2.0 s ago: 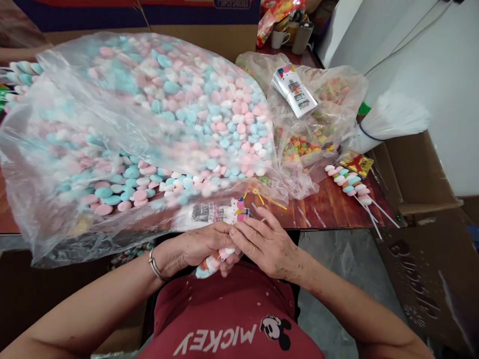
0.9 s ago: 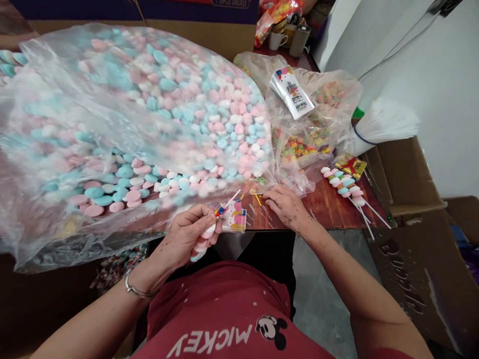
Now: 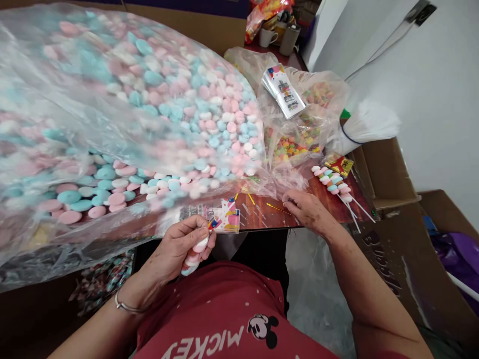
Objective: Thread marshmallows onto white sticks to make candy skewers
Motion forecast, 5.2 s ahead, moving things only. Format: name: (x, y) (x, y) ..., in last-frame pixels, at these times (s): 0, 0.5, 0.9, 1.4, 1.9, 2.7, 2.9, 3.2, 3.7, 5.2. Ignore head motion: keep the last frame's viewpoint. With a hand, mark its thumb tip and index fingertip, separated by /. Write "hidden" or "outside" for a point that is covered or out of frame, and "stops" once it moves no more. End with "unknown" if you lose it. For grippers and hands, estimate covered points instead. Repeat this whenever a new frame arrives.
wrapped marshmallow skewer: (198, 249) (204, 253) (207, 255) (206, 253) (204, 254) (187, 240) (188, 236) (190, 235) (190, 233) (195, 237)
gold twist tie: (251, 198) (251, 198) (251, 198) (251, 198) (251, 198) (254, 205) (255, 209) (258, 214) (259, 216) hidden
left hand: (212, 228)/(205, 236) (218, 232)/(211, 239) (222, 233)/(213, 240) (221, 232)/(213, 240) (218, 232)/(211, 240) (197, 219)/(194, 227) (199, 215)/(195, 223) (201, 214)/(196, 222) (201, 213)/(196, 221) (202, 220)/(197, 225)
right hand: (283, 204)/(283, 207) (287, 215)/(287, 219) (282, 211)/(270, 211) (276, 207)/(271, 209) (271, 209)/(270, 211) (262, 216)/(255, 216) (262, 211)/(255, 210) (259, 207)/(251, 203) (260, 205)/(252, 203) (264, 202)/(257, 204)

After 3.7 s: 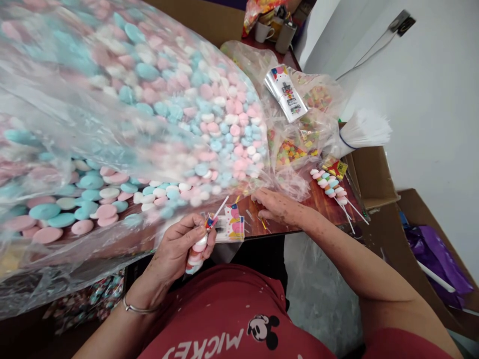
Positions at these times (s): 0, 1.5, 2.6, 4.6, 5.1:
wrapped marshmallow skewer: (198, 248) (204, 253) (219, 267) (126, 248) hidden
gold twist tie: (263, 222) hidden hidden (169, 287) hidden
left hand: (209, 227)/(203, 233) (211, 235)/(204, 239) (244, 247)/(237, 249) (160, 258)/(155, 248) unknown
right hand: (263, 210)/(255, 208) (269, 208)/(262, 211) (241, 257)/(236, 253) (172, 278)/(174, 286) (255, 234)/(254, 242)

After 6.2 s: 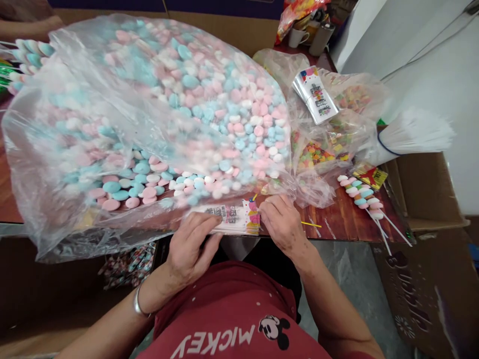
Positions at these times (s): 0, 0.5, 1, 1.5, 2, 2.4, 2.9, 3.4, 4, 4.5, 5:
clear printed candy wrapper: (227, 216) (241, 219) (258, 221) (257, 229) (254, 242) (249, 240) (239, 237) (233, 238) stops
pastel marshmallow skewer: (364, 193) (364, 193) (364, 193) (364, 193) (364, 193) (364, 193) (368, 198) (376, 185) (375, 185) (372, 186) (367, 189)
left hand: (217, 232)/(226, 225) (231, 219)/(238, 216) (259, 225)/(260, 212) (259, 231)/(255, 234) (256, 235)/(254, 242) (250, 237)/(248, 243) (245, 229)/(244, 233) (241, 231)/(236, 235) (236, 230)/(233, 233) stops
right hand: (261, 208)/(258, 214) (250, 203)/(249, 207) (277, 236)/(268, 232) (275, 229)/(267, 233) (271, 236)/(268, 244) (369, 216)/(364, 209) (395, 227)/(384, 221) (407, 205)/(399, 206) (416, 191)/(413, 202) (413, 186)/(419, 197) (404, 182)/(415, 193)

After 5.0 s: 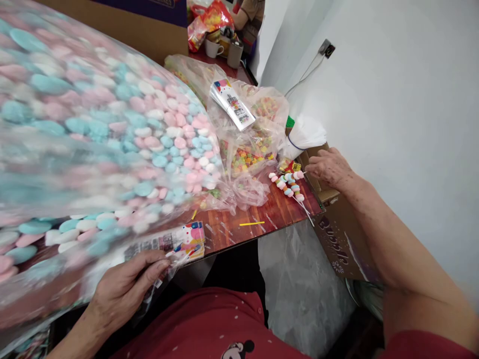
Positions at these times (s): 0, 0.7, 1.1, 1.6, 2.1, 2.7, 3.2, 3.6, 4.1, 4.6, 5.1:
clear printed candy wrapper: (165, 271) (166, 268) (166, 266) (166, 266) (166, 269) (167, 272) (170, 266) (167, 269) (167, 265) (170, 261) (190, 246)
pastel marshmallow skewer: (290, 177) (288, 179) (292, 179) (284, 175) (281, 175) (280, 174) (279, 174) (279, 173) (279, 171) (279, 188) (223, 218)
left hand: (167, 264)/(169, 263) (167, 265)/(165, 263) (167, 266)/(168, 262) (166, 265)/(167, 263) (164, 270)/(166, 265) (161, 273)/(166, 265) (161, 272)/(168, 264) (158, 270)/(166, 264) (162, 266)/(167, 263) (175, 237)/(180, 231) (198, 235)/(196, 223)
right hand: (308, 168)/(315, 175) (301, 166)/(306, 171) (314, 175)/(317, 183) (304, 170)/(308, 177) (298, 168)/(305, 176) (294, 163)/(301, 166) unknown

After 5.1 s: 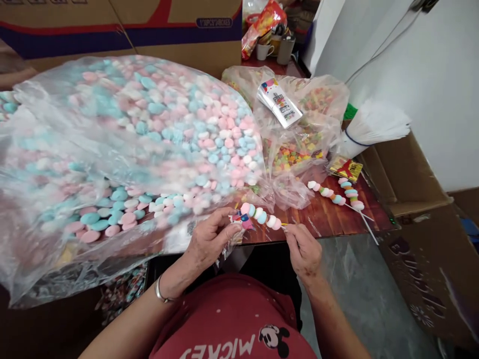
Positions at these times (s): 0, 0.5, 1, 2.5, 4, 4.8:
clear printed candy wrapper: (231, 234) (218, 239) (213, 237) (213, 238) (225, 259) (217, 286)
pastel marshmallow skewer: (260, 215) (264, 214) (256, 217) (259, 226) (240, 206) (247, 230)
left hand: (237, 226)/(237, 216) (225, 226)/(221, 232) (223, 230)/(214, 229) (225, 234)/(215, 237) (249, 232)/(247, 245) (244, 255)/(235, 273)
right hand: (289, 232)/(280, 231) (293, 229)/(282, 228) (287, 228)/(278, 229) (295, 225)/(288, 223) (241, 240)/(237, 255) (258, 216)/(249, 212)

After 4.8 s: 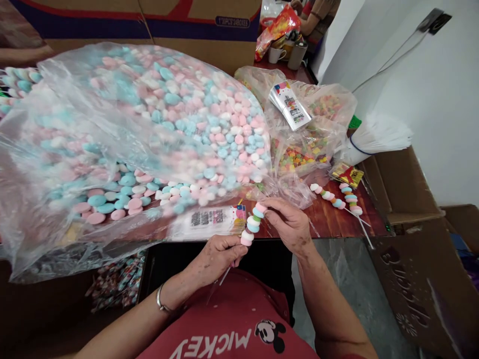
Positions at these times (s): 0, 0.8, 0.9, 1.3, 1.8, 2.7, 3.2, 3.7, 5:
clear printed candy wrapper: (221, 274) hidden hidden hidden (229, 265) (234, 238) (234, 221) (240, 223) (236, 221)
pastel marshmallow skewer: (254, 223) (246, 226) (245, 227) (243, 228) (250, 218) (226, 201) (251, 189) (274, 179) (265, 182)
left hand: (249, 247)/(239, 264) (238, 243)/(225, 258) (238, 243)/(226, 259) (237, 241)/(229, 256) (249, 238)/(245, 253) (243, 229)/(243, 234) (236, 209)/(238, 211) (249, 228)/(243, 225) (237, 223)/(236, 235)
right hand: (266, 211)/(258, 206) (260, 220)/(249, 216) (260, 222)/(248, 218) (256, 224)/(245, 217) (249, 224)/(249, 203) (254, 236)/(253, 213) unknown

